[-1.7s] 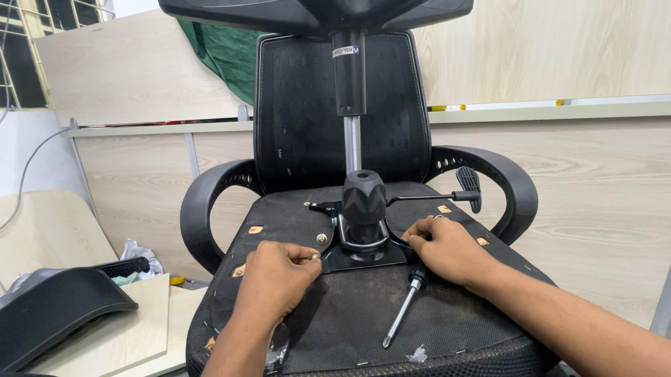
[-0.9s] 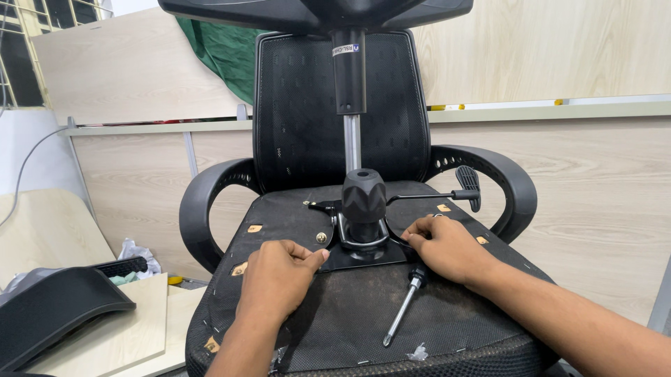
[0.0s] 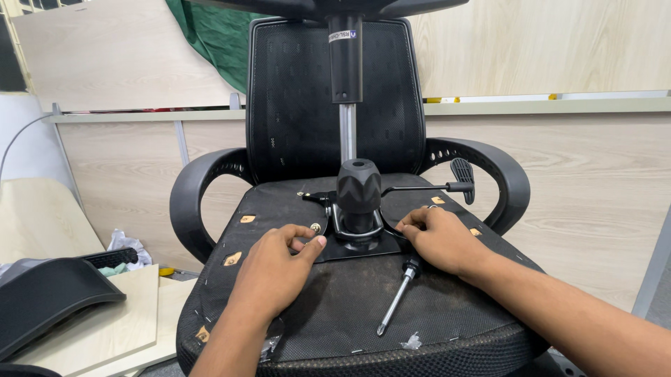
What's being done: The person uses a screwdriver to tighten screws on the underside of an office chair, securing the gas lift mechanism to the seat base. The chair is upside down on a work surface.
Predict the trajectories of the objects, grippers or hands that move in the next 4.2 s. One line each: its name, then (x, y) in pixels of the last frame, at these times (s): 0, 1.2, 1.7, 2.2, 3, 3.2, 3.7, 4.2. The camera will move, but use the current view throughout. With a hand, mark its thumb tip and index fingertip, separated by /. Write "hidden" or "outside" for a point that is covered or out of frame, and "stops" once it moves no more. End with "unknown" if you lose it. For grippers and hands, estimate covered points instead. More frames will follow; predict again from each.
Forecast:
left hand: (319, 241)/(308, 235) (319, 245)/(305, 263) (316, 243)/(313, 246) (321, 243)/(308, 257) (317, 246)/(307, 260) (319, 248)/(306, 247) (317, 249)/(308, 258) (316, 255)/(301, 260)

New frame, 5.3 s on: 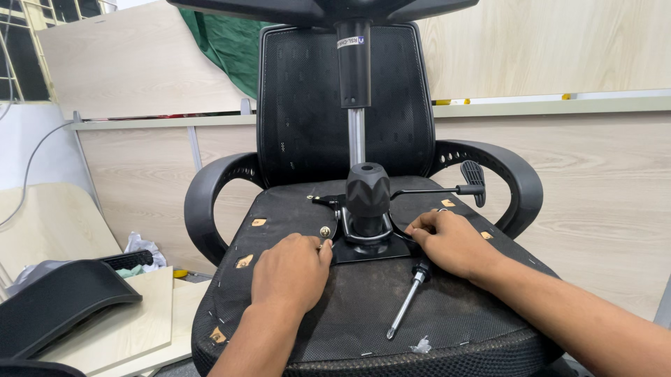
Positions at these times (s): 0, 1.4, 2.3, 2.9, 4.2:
black-handled screwdriver: (412, 292) (412, 292) (431, 247) (424, 217) (391, 144)
left hand: (326, 243)/(316, 258) (319, 223)/(320, 226) (327, 231)/(332, 227) (330, 230)/(329, 234) (331, 227)/(332, 229)
right hand: (414, 230)/(411, 234) (413, 232)/(411, 236) (455, 211)/(476, 191) (441, 176)/(458, 163) (377, 125)/(379, 95)

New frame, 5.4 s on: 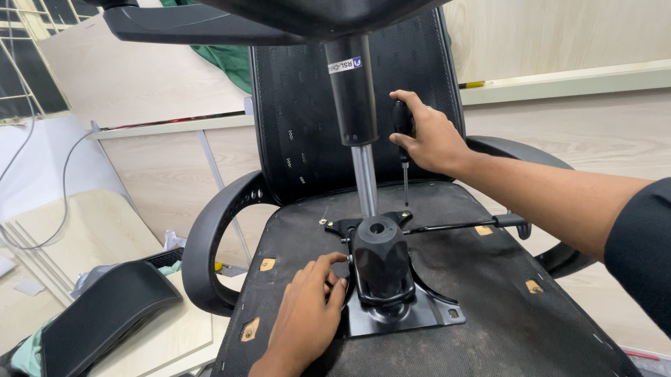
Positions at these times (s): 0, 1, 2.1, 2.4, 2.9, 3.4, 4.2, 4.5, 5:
black-handled screwdriver: (404, 153) (401, 147) (401, 173) (392, 178) (405, 188) (397, 175) (399, 176) (399, 175) (406, 178)
brass screw: (406, 215) (407, 200) (407, 220) (399, 223) (411, 232) (399, 219) stops
left hand: (343, 282)/(343, 259) (345, 279)/(346, 248) (340, 285)/(339, 261) (332, 300)/(333, 274) (343, 311)/(344, 280) (338, 315)/(341, 278) (338, 318)/(339, 286) (338, 315)/(340, 290) (338, 313)/(338, 301)
right hand: (392, 139)/(394, 93) (390, 134)/(383, 102) (383, 149)/(399, 150) (374, 155)/(383, 155) (379, 166)/(386, 160) (377, 147)/(395, 135) (379, 146)/(392, 150) (383, 146)/(385, 147) (388, 155)/(418, 159)

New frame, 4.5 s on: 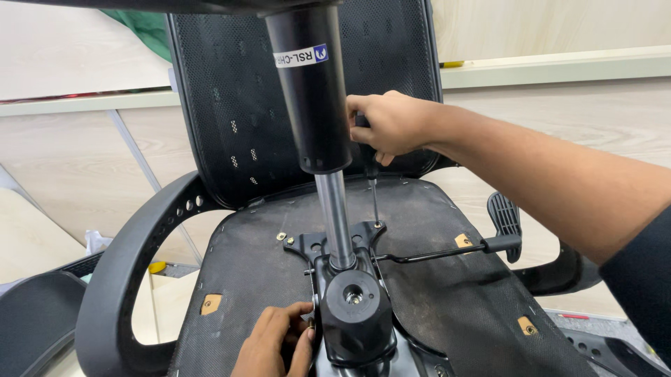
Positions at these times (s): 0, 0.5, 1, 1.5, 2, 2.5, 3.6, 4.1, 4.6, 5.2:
black-handled screwdriver: (370, 168) (379, 170) (365, 167) (364, 170) (372, 168) (362, 175) (357, 173) (350, 166) (361, 171) (356, 183)
left hand: (307, 333)/(309, 303) (307, 331)/(307, 316) (295, 324)/(293, 312) (264, 316)/(268, 305) (281, 239)/(280, 229) (314, 230)/(315, 222) (375, 230)/(372, 228) stops
right hand: (348, 132)/(351, 130) (356, 143)/(391, 144) (345, 147)/(340, 137) (342, 134)/(351, 120) (348, 125)/(355, 121) (325, 150)/(319, 123) (340, 158)/(334, 113) (333, 164)/(341, 106) (340, 160)/(342, 116) (342, 162)/(330, 124)

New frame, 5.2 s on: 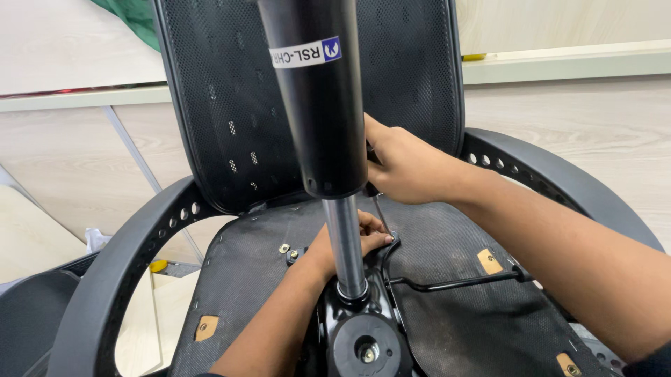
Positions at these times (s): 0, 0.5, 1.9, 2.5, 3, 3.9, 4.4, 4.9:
black-handled screwdriver: (372, 186) (384, 170) (374, 177) (378, 174) (382, 169) (381, 176) (380, 180) (377, 185)
right hand: (357, 162)/(343, 117) (356, 141)/(358, 111) (343, 138)/(345, 111) (350, 134)/(344, 105) (348, 123)/(347, 80) (354, 134)/(356, 112) (348, 142)/(346, 118) (343, 146)/(346, 128)

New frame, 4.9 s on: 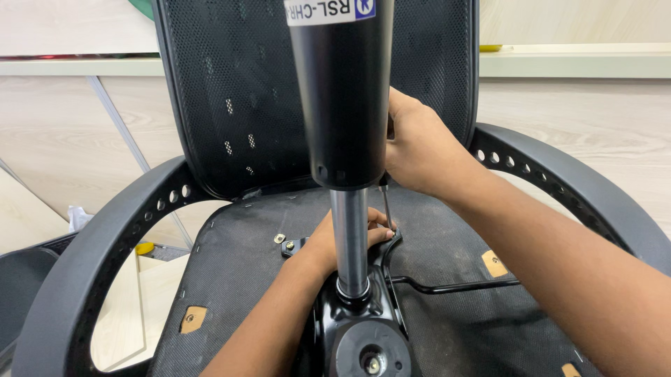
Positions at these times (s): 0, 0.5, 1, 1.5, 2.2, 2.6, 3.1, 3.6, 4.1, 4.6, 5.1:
black-handled screwdriver: (385, 179) (385, 179) (388, 172) (390, 171) (394, 161) (390, 164) (389, 164) (388, 169) (392, 167) (386, 173) (387, 206)
right hand: (350, 135)/(354, 116) (348, 131)/(351, 117) (351, 127)/(353, 105) (359, 129)/(359, 88) (365, 123)/(363, 103) (352, 114)/(347, 117) (364, 113)/(346, 102) (352, 110)/(346, 128) (359, 107)/(367, 103) (357, 122)/(368, 98) (350, 148)/(347, 140)

